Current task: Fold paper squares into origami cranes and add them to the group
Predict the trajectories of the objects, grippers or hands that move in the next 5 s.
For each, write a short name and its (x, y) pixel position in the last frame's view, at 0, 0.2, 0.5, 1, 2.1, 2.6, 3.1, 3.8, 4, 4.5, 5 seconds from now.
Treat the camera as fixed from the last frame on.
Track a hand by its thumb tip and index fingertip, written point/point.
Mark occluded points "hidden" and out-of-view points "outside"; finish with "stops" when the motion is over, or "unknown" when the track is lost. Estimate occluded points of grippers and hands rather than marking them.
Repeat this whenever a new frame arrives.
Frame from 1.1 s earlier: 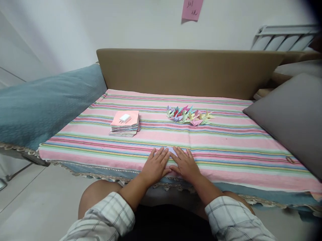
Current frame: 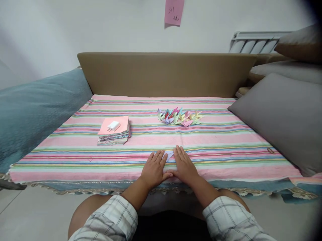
lavender origami paper: (170, 156) (168, 157) (170, 156) (166, 156) (164, 158) (161, 158) (162, 157) (166, 156) (166, 156) (163, 159) (167, 158)
left hand: (173, 176)/(168, 155) (174, 182)/(168, 156) (173, 179)/(168, 155) (169, 174)/(168, 155) (168, 184)/(168, 163) (164, 180)/(162, 164) (167, 183)/(167, 164) (163, 178)/(166, 161) (163, 178)/(166, 162) (163, 178)/(165, 162) (172, 167)/(169, 151)
right hand: (168, 169)/(173, 150) (169, 173)/(166, 159) (172, 164)/(176, 153) (164, 168)/(164, 152) (163, 171)/(165, 151) (163, 173)/(163, 154) (163, 172)/(164, 154) (170, 169)/(170, 156) (173, 165)/(177, 153) (160, 171)/(161, 153) (165, 166)/(164, 151)

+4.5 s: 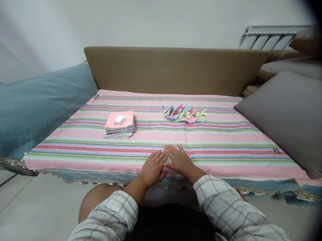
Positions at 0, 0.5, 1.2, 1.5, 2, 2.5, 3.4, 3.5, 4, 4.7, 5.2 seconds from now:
lavender origami paper: (167, 153) (170, 152) (175, 152) (168, 152) (169, 149) (167, 151) stops
left hand: (166, 172)/(168, 156) (175, 162)/(172, 146) (181, 166)/(177, 148) (167, 168)/(164, 152) (167, 163)/(170, 155) (166, 158)/(165, 155) (164, 156)/(162, 156) (164, 156)/(162, 157) (164, 154)/(162, 156) (163, 154)/(161, 156) (160, 155)/(165, 147)
right hand: (164, 165)/(164, 148) (168, 160)/(167, 146) (171, 159)/(173, 145) (169, 161)/(174, 144) (174, 158)/(175, 144) (170, 157)/(169, 154) (167, 155)/(167, 155) (167, 154)/(167, 155) (168, 153)/(169, 154) stops

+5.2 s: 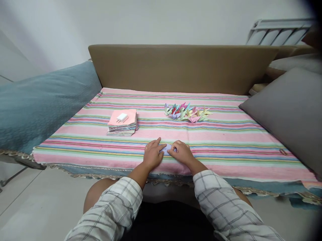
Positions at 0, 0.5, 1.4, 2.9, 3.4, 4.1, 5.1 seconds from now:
left hand: (162, 152)/(166, 145) (162, 152)/(166, 145) (170, 167)/(171, 153) (167, 153)/(166, 153) (166, 150)/(166, 152) (164, 150)/(167, 148) (162, 151)/(169, 151)
right hand: (168, 150)/(172, 152) (174, 150)/(173, 147) (175, 150)/(170, 148) (172, 151)/(172, 153) (171, 150)/(173, 153) (172, 150)/(171, 148) (171, 158)/(167, 149)

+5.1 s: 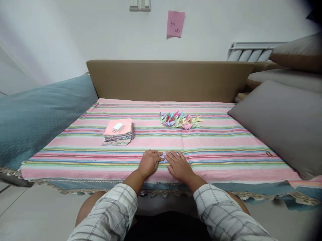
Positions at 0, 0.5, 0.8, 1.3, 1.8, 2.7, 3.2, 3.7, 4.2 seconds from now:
lavender origami paper: (164, 158) (159, 157) (165, 159) (164, 160) (164, 167) (167, 158) (168, 155) (166, 157) (166, 154)
left hand: (158, 160)/(165, 160) (145, 159)/(151, 157) (167, 172)/(167, 155) (165, 172)/(165, 155) (160, 170)/(166, 164) (163, 168)/(167, 157) (166, 171)/(168, 157) (165, 162)/(166, 157) (164, 157)/(163, 159)
right hand: (168, 166)/(163, 157) (167, 166)/(163, 157) (167, 166)/(163, 156) (168, 166)/(164, 156) (166, 172)/(163, 164) (166, 157)/(169, 158) (172, 147)/(172, 147) (168, 161)/(168, 159) (169, 156)/(170, 158)

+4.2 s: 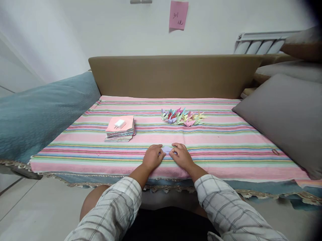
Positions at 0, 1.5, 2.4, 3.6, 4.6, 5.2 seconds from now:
left hand: (165, 154)/(163, 155) (166, 162)/(172, 158) (162, 156)/(167, 156) (166, 155)/(164, 157) (164, 154)/(165, 155) (161, 154)/(164, 150)

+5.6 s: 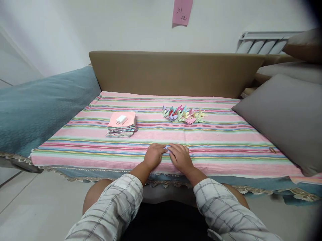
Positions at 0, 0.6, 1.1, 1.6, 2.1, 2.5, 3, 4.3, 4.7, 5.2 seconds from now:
lavender origami paper: (167, 149) (163, 149) (170, 151) (171, 147) (169, 133) (170, 126) (175, 131) (175, 134) (174, 134) (173, 134)
left hand: (163, 152)/(169, 151) (154, 149)/(158, 147) (166, 147)/(166, 147) (166, 152)/(166, 150) (172, 133)/(166, 135) (172, 125)/(168, 129) (177, 132)/(172, 135) (175, 136)/(174, 138) stops
right hand: (171, 153)/(168, 148) (169, 158)/(165, 150) (170, 158)/(168, 152) (171, 155)/(169, 151) (171, 134)/(173, 132) (173, 127)/(173, 127) (177, 132)/(178, 132) (176, 135)/(176, 137) (176, 136)/(175, 137) (174, 137)/(173, 136)

